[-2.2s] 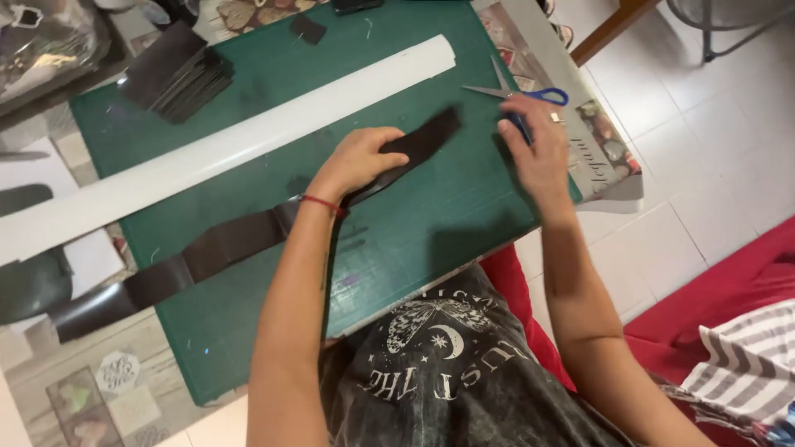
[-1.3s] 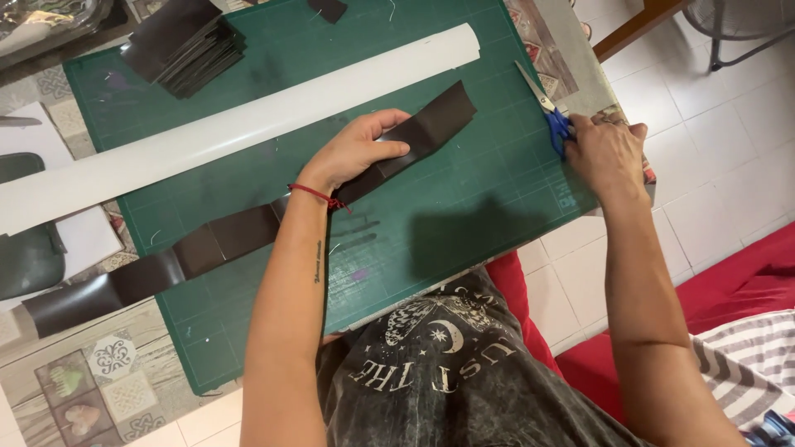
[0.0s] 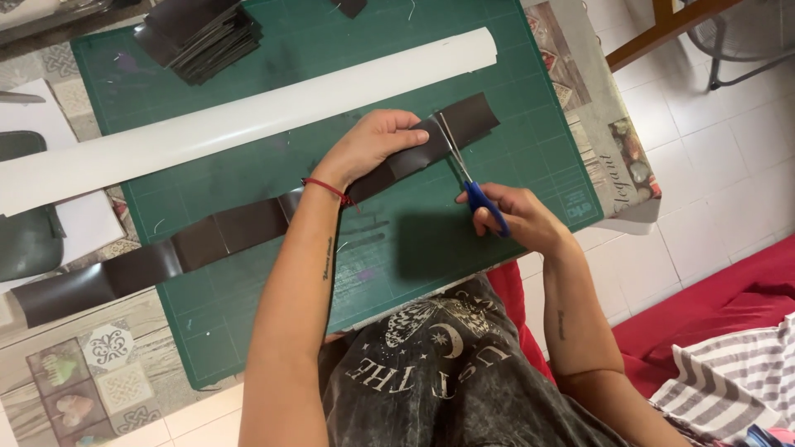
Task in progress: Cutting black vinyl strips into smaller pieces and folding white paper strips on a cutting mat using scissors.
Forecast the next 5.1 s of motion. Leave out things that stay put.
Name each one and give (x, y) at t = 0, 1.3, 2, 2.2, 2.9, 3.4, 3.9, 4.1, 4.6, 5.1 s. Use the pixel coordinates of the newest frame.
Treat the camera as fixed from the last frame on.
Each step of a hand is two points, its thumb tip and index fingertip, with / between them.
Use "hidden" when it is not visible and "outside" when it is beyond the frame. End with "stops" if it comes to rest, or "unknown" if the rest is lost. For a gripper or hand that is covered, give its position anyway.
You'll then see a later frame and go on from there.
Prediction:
blue-handled scissors: (470, 181) (469, 185) (468, 183) (467, 179) (483, 119) (540, 105) (487, 209) (471, 199) (459, 188) (459, 186)
long black vinyl strip: (261, 221) (260, 224) (260, 226) (243, 233) (250, 228) (283, 213) stops
left hand: (426, 138)/(431, 143) (427, 130)/(431, 147) (424, 133)/(427, 153) (425, 134)/(428, 154) (428, 132)/(430, 149) (420, 149)/(430, 138) (423, 146)/(434, 127) stops
right hand: (472, 209)/(464, 207) (470, 210)/(467, 214) (469, 210)/(464, 213) (466, 207)/(463, 210) (445, 158)/(465, 126) (496, 133)/(518, 114) (486, 242)/(483, 235) (466, 230)/(467, 225) (459, 217)/(454, 213) (459, 214)/(454, 214)

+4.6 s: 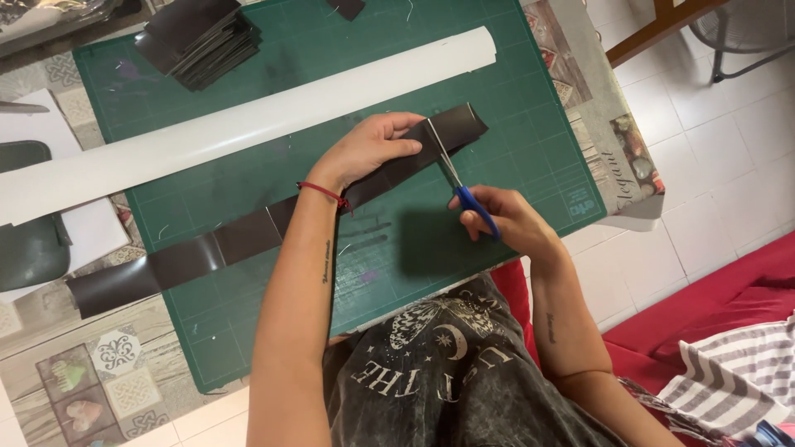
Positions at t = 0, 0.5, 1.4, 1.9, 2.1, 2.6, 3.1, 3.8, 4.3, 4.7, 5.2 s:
blue-handled scissors: (460, 186) (459, 184) (461, 188) (459, 184) (459, 183) (492, 126) (536, 81) (487, 196) (474, 177) (476, 180) (470, 181)
long black vinyl strip: (283, 220) (283, 220) (279, 220) (267, 228) (266, 226) (271, 223) (332, 202) stops
left hand: (424, 149)/(439, 126) (423, 147)/(437, 122) (417, 134)/(429, 131) (416, 137)/(426, 147) (416, 136)/(425, 146) (420, 134)/(429, 141) (415, 152)/(421, 141) (423, 147)/(431, 135) (417, 147)/(426, 139) (426, 153)/(435, 143) (419, 138)/(426, 148)
right hand: (460, 216)/(455, 212) (460, 212)/(455, 212) (457, 219)/(457, 216) (455, 213)/(457, 217) (456, 213)/(457, 215) (450, 165)/(463, 140) (495, 112)/(516, 92) (486, 229)/(489, 223) (470, 209)/(472, 208) (469, 212)/(476, 214) (463, 214)/(469, 213)

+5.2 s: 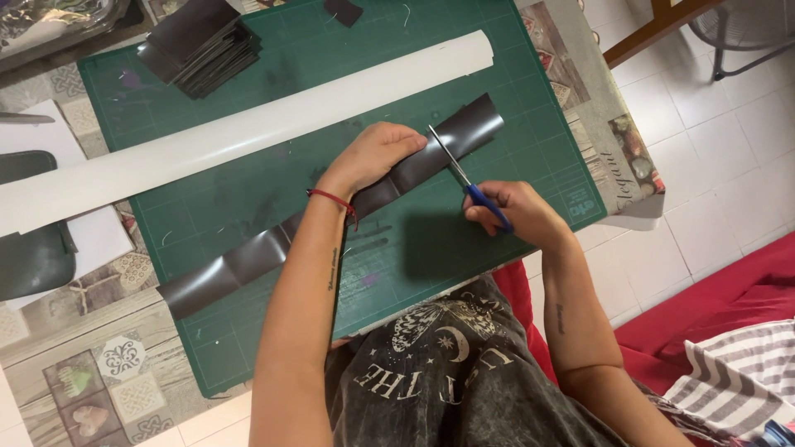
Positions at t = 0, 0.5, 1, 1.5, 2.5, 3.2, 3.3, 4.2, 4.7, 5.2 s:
blue-handled scissors: (468, 184) (469, 184) (478, 123) (532, 105) (473, 183) stops
long black vinyl strip: (335, 211) (310, 228) (317, 225) (363, 199) (365, 203) (366, 205) (366, 205) (364, 206) (361, 208) (343, 218)
right hand: (462, 217)/(468, 216) (461, 215)/(468, 218) (448, 161)/(460, 134) (486, 137)/(502, 117) (466, 220)/(474, 215) (465, 219)/(471, 216) stops

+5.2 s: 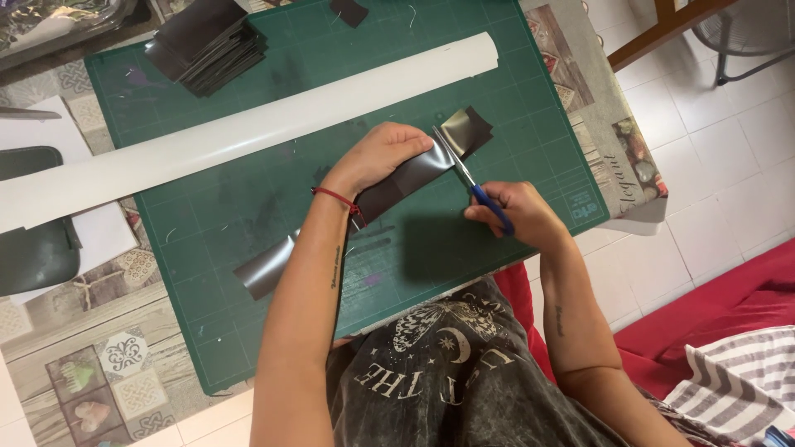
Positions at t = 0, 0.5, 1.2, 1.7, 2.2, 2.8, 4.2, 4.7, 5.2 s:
blue-handled scissors: (475, 185) (480, 121) (512, 195) (473, 196) (466, 189) (468, 188) (465, 184) (490, 129) (552, 95)
long black vinyl strip: (347, 217) (346, 213) (383, 178) (386, 180) (389, 181) (387, 181) (368, 195) (371, 192) (422, 163)
left hand: (430, 142)/(437, 153) (430, 142)/(436, 153) (425, 159)/(435, 142) (427, 161)/(437, 132) (431, 162)/(445, 125) (431, 163)/(446, 125) (424, 145)/(426, 157) (428, 142)/(432, 152) (426, 161)/(432, 148)
right hand: (466, 214)/(473, 215) (450, 162)/(460, 136) (499, 234)/(502, 222) (462, 231)/(473, 229) (458, 220)/(465, 221) (457, 218)/(470, 224) (454, 213)/(465, 219) (453, 170)/(468, 143) (498, 120)/(517, 104)

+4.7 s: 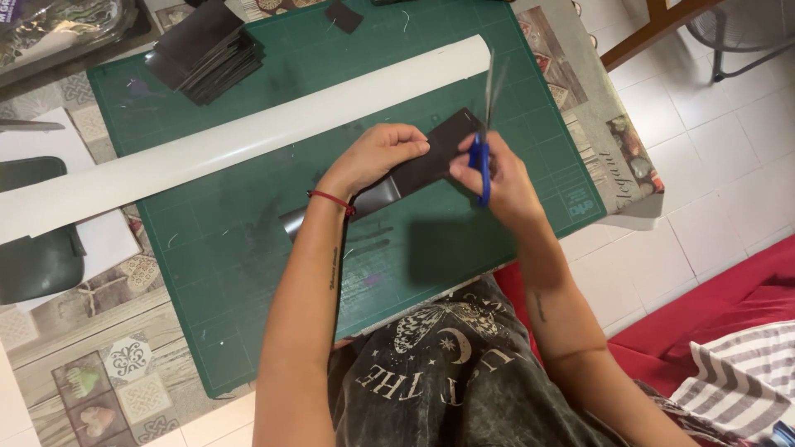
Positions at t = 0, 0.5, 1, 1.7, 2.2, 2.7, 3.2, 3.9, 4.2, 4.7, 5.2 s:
blue-handled scissors: (484, 130) (545, 96) (510, 191) (478, 182) (478, 182) (480, 184) (476, 181) (477, 175) (490, 117) (536, 120) (477, 198)
long black vinyl strip: (369, 195) (419, 165) (422, 149) (427, 155) (428, 155) (428, 156) (426, 162) (403, 177) (405, 177) (443, 135) (448, 132)
left hand: (424, 145)/(428, 155) (422, 164)/(428, 151) (422, 151)/(423, 133) (426, 154)/(432, 136) (429, 156)/(433, 134) (426, 156)/(432, 132) (429, 159)/(436, 138) (423, 158)/(431, 138) (426, 160)/(437, 137) (427, 159)/(433, 145) (429, 154)/(436, 142)
right hand: (450, 172)/(463, 145) (492, 122)/(511, 105) (496, 228)/(500, 214) (466, 212)/(474, 214) (465, 210)/(477, 216) (470, 213)/(480, 218) (465, 212)/(478, 216) (464, 204)/(472, 207) (456, 154)/(468, 129) (493, 148)/(506, 130) (466, 231)/(473, 221)

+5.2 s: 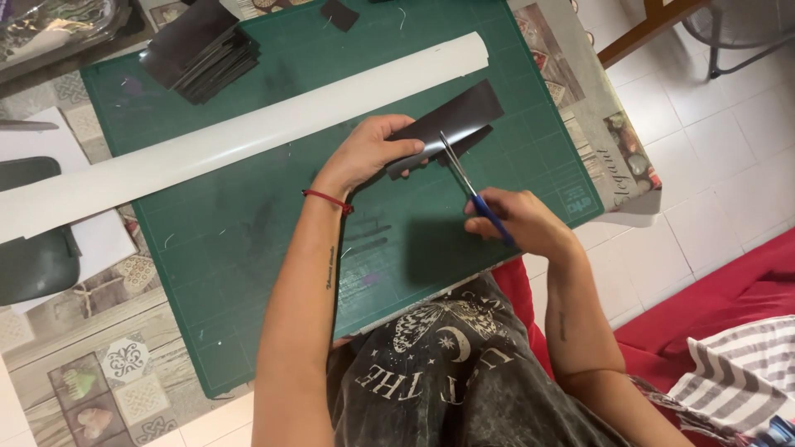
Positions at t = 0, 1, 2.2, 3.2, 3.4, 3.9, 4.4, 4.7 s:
blue-handled scissors: (475, 195) (466, 182) (526, 143) (519, 148) stops
long black vinyl strip: (445, 129) (442, 133) (415, 125) hidden hidden hidden hidden hidden
small stack of black vinyl pieces: (467, 143) (467, 143) (467, 143) (546, 115) (543, 118) (595, 92) (613, 98) (619, 98)
left hand: (426, 152)/(432, 140) (425, 136)/(430, 149) (407, 117)/(411, 123) (415, 121)/(421, 117) (421, 132)/(425, 125) (432, 116)/(426, 80) (431, 116)/(455, 82) (430, 125)/(427, 62)
right hand: (464, 229)/(471, 218) (453, 213)/(466, 216) (507, 160)/(500, 162) (497, 171)/(493, 171) stops

